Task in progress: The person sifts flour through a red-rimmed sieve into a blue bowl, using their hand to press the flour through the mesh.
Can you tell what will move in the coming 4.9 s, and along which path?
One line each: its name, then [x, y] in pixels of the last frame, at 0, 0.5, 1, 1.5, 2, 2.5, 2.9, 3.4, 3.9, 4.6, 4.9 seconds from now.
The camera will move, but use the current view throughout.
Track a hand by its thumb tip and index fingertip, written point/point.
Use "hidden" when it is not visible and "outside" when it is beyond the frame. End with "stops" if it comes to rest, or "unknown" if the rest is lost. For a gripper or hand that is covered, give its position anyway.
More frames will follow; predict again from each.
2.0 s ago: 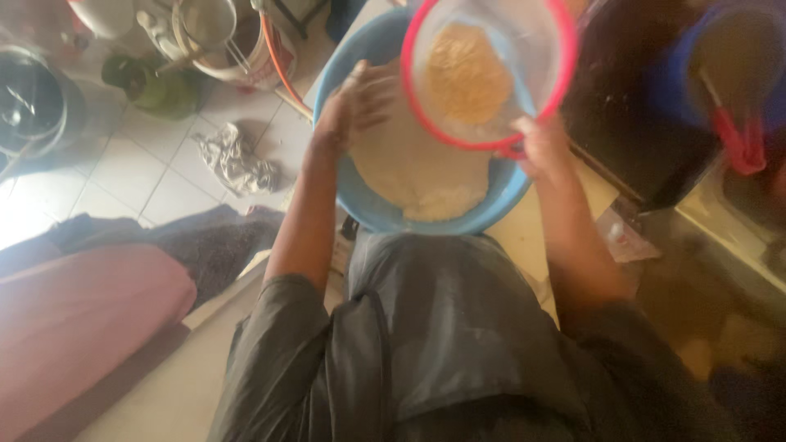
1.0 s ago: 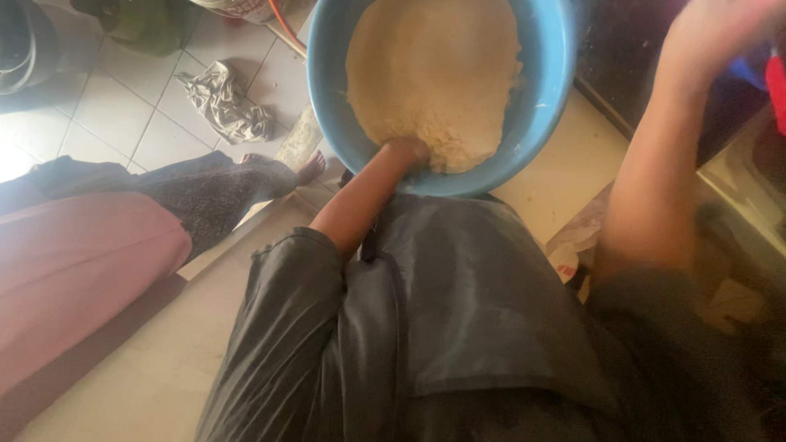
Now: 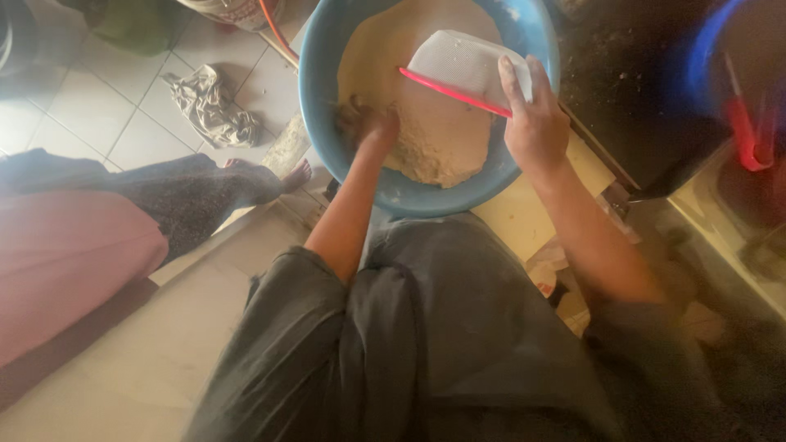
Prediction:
red-rimmed mesh sieve: [467, 74] [437, 93] [438, 88] [448, 78] [448, 73] [445, 71] [435, 67] [443, 73] [443, 59] [459, 73] [458, 79]
left hand: [398, 110]/[361, 99] [409, 93]/[402, 109] [429, 100]/[441, 116] [485, 119]/[440, 73] [488, 115]/[474, 66] [479, 110]/[483, 84] [469, 109]/[471, 87] [461, 111]/[469, 47] [457, 88]/[470, 58] [448, 87]/[461, 58] [450, 107]/[467, 81]
right hand: [519, 102]/[508, 59] [489, 108]/[483, 59] [492, 103]/[491, 60] [490, 114]/[488, 88] [485, 112]/[488, 100] [481, 117]/[488, 97] [478, 115]/[486, 92] [484, 122]/[491, 102] [488, 112]/[492, 89] [498, 114]/[500, 103] [497, 113]/[497, 91]

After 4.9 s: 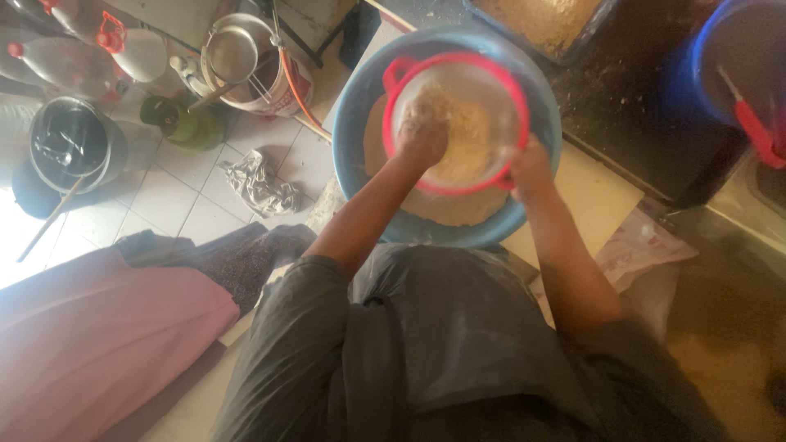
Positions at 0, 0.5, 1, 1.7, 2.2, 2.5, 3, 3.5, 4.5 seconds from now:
red-rimmed mesh sieve: [457, 123] [438, 130] [452, 104] [442, 118] [465, 99] [461, 101] [461, 101] [458, 102] [471, 94]
left hand: [455, 146]/[468, 121] [465, 134]/[477, 114] [465, 143]/[479, 125] [455, 131]/[466, 108] [452, 141]/[471, 125] [431, 94]/[438, 83] [462, 121]/[468, 107] [472, 120]/[471, 116] [470, 110]/[474, 99]
right hand: [496, 146]/[494, 127] [492, 146]/[492, 132] [495, 130]/[496, 120] [496, 133]/[495, 123] [506, 127]/[508, 120] stops

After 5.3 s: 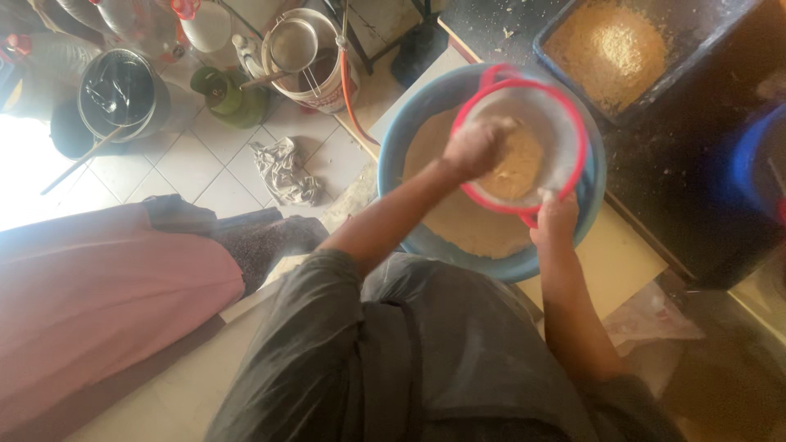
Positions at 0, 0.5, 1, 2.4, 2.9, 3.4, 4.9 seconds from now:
red-rimmed mesh sieve: [519, 144] [523, 140] [508, 149] [472, 171] [490, 145] [499, 157] [481, 162]
left hand: [503, 140]/[514, 122] [511, 175]/[515, 129] [495, 168]/[507, 159] [494, 174]/[501, 165] [500, 177]/[503, 163] [491, 163]/[499, 156] [494, 167]/[508, 156]
right hand: [536, 189]/[542, 175] [539, 189]/[543, 183] [538, 180]/[543, 173] [528, 183]/[524, 180] [532, 175]/[533, 173] stops

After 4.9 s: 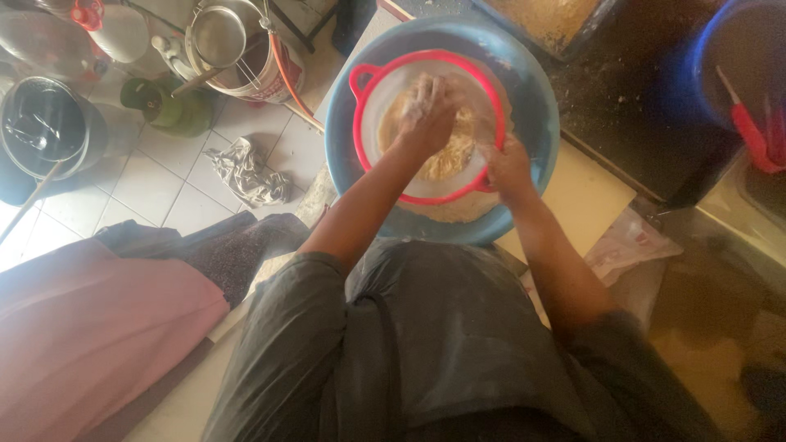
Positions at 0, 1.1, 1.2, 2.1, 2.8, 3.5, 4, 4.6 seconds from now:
red-rimmed mesh sieve: [430, 128] [449, 101] [447, 102] [442, 105] [450, 111] [461, 97] [459, 108] [464, 102]
left hand: [447, 131]/[458, 116] [422, 96]/[433, 87] [427, 107]/[429, 102] [477, 136]/[480, 134] unknown
right hand: [488, 136]/[489, 133] [499, 126]/[501, 110] [497, 126]/[497, 115] [494, 126]/[492, 112] [496, 148]/[501, 135] [493, 135]/[495, 131] [494, 136]/[492, 125] [509, 136]/[509, 125]

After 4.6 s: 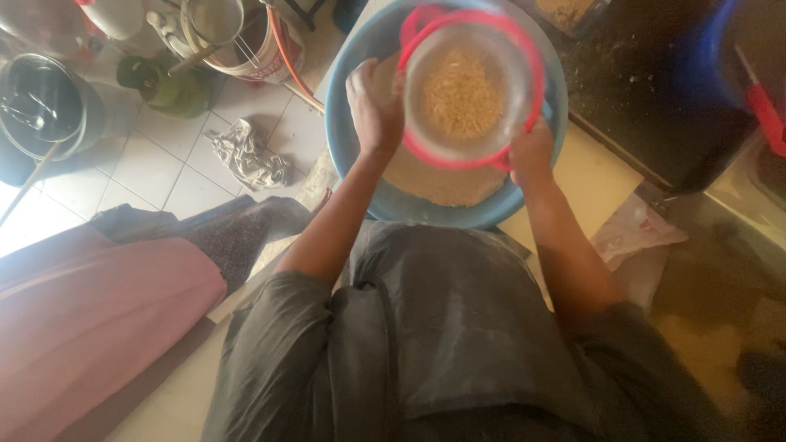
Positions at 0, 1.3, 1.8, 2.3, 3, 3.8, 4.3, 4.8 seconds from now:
red-rimmed mesh sieve: [469, 90] [535, 32] [617, 55] [711, 81] [738, 96] [418, 112] [425, 110] [427, 128]
left hand: [401, 76]/[375, 60] [373, 79]/[352, 64] [459, 230]/[455, 226] [488, 197]/[493, 163] [487, 155]/[484, 144] [400, 147]/[390, 134] [406, 128]/[379, 116] [416, 141]/[387, 150]
right hand: [515, 125]/[515, 113] [571, 83]/[595, 36] unknown

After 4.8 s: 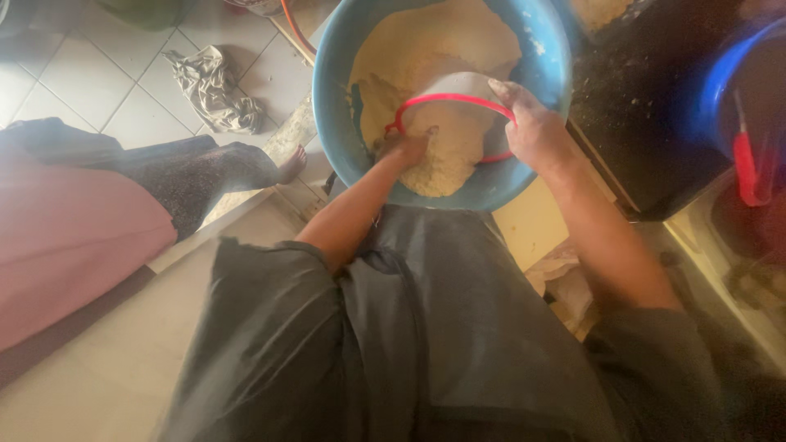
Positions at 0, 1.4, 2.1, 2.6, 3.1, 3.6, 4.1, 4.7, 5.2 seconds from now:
red-rimmed mesh sieve: [454, 120] [438, 129] [446, 99] [455, 89] [458, 88] [456, 96] [467, 99] [489, 72] [496, 79]
left hand: [428, 130]/[392, 131] [436, 157]/[430, 142] [498, 142]/[474, 97] [508, 145]/[489, 105] [502, 137]/[493, 106] [497, 142]/[492, 122] [475, 134]/[489, 66] [468, 120]/[493, 102] [474, 121]/[483, 111]
right hand: [513, 119]/[501, 83] [491, 138]/[492, 133] [495, 132]/[493, 116] [497, 128]/[498, 113] [500, 132]/[508, 120] [504, 136]/[512, 119] [509, 143]/[517, 123] [509, 133]/[521, 116] [523, 120]/[526, 107]

